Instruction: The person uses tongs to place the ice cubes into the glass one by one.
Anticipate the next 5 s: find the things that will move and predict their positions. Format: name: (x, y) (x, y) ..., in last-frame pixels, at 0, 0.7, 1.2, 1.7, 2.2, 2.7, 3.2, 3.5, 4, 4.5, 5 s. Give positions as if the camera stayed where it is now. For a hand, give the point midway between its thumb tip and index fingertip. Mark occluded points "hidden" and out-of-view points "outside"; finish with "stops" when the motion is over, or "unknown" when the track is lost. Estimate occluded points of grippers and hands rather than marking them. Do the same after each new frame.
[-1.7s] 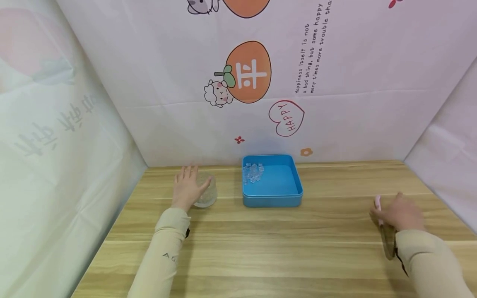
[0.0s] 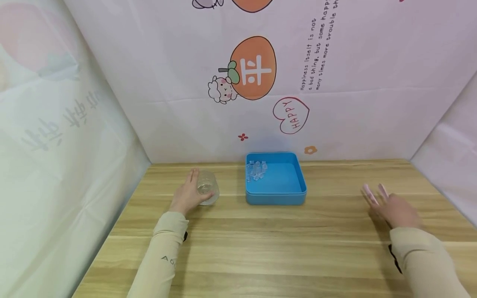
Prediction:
clear drinking glass: (207, 189) (207, 188) (207, 187) (210, 186) (211, 185) (214, 183) (216, 182) (218, 181) (221, 181) (225, 181) (228, 180)
pink-tipped tongs: (383, 207) (380, 197) (371, 193) (361, 183) (345, 172) (326, 162) (306, 163) (298, 165) (290, 169) (283, 174) (280, 177)
left hand: (210, 181) (210, 180) (211, 180) (214, 179) (216, 179) (218, 177) (222, 174) (224, 174) (227, 174) (231, 173) (233, 173)
right hand: (383, 200) (383, 196) (373, 193) (365, 185) (349, 174) (331, 167) (312, 165) (304, 167) (297, 171) (290, 176) (287, 179)

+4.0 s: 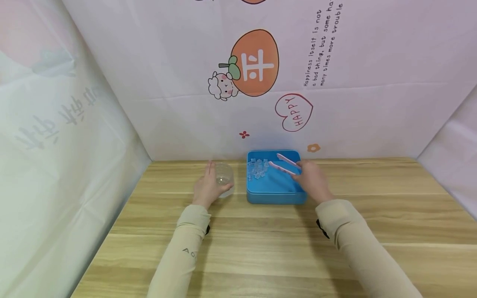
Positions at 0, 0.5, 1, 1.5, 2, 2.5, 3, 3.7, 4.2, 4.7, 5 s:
clear drinking glass: (222, 180) (225, 180) (229, 179) (231, 178) stops
pink-tipped tongs: (293, 169) (286, 173) (283, 176) (280, 178) (278, 177) (277, 177) (280, 178) (286, 166) (270, 164) (257, 170) (254, 172)
small clear ice cube: hidden hidden hidden hidden hidden (260, 172) (263, 172) (268, 158) (251, 157) (237, 165) (234, 167)
left hand: (228, 173) (231, 172) (234, 171) (237, 171) stops
right hand: (299, 170) (293, 175) (289, 178) (287, 179) (285, 178) (283, 179) (286, 179) (292, 167) (276, 166) (262, 172) (260, 174)

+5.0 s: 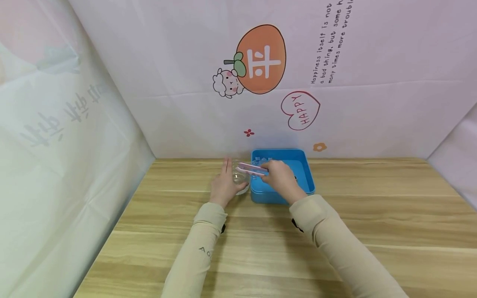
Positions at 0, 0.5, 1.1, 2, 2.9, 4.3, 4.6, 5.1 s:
pink-tipped tongs: (259, 171) (258, 171) (265, 163) (278, 172) (275, 175) (277, 175) (280, 173) (286, 169)
small clear ice cube: hidden hidden hidden hidden hidden (261, 169) (264, 167) (268, 161)
right hand: (265, 174) (263, 173) (271, 165) (284, 174) (281, 177) (283, 177) (287, 175) (292, 171)

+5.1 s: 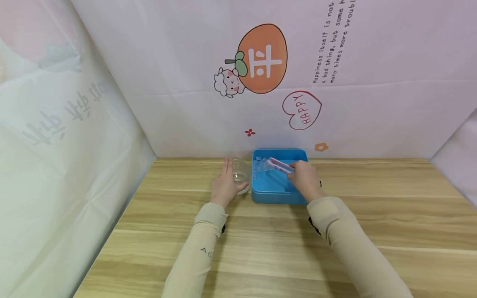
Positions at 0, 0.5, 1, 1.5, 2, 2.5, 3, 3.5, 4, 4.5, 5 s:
pink-tipped tongs: (287, 169) (281, 163) (265, 168) (261, 172) (261, 173) (261, 173) (268, 163) (275, 168) (275, 178) stops
small clear ice cube: (269, 161) (262, 154) (245, 160) (241, 166) (241, 167) hidden hidden hidden hidden hidden hidden
right hand: (293, 171) (287, 165) (272, 171) (267, 175) (267, 175) (267, 175) (275, 165) (281, 170) (282, 179) stops

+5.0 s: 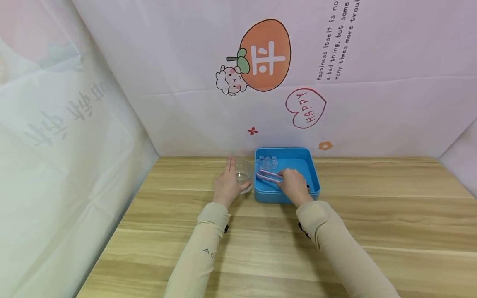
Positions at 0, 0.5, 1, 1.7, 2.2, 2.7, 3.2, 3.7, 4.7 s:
pink-tipped tongs: (277, 178) (277, 178) (283, 177) (285, 167) (273, 163) (266, 167) (264, 170) (264, 171) (276, 165)
small clear ice cube: hidden (259, 173) (265, 171) (265, 159) (253, 154) (245, 161) (243, 165) (243, 166) hidden
right hand: (282, 179) (283, 179) (289, 178) (291, 168) (281, 165) (274, 170) (271, 174) (271, 174) (282, 167)

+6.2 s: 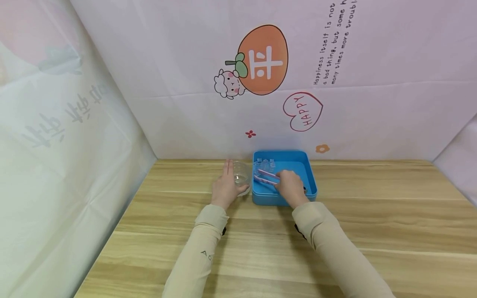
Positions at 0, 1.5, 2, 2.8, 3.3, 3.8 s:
pink-tipped tongs: (274, 180) (274, 180) (273, 179) (275, 178) (277, 178) (283, 169)
small clear ice cube: hidden hidden hidden (257, 174) (258, 173) (264, 163)
right hand: (280, 180) (280, 181) (279, 180) (280, 179) (282, 178) (290, 170)

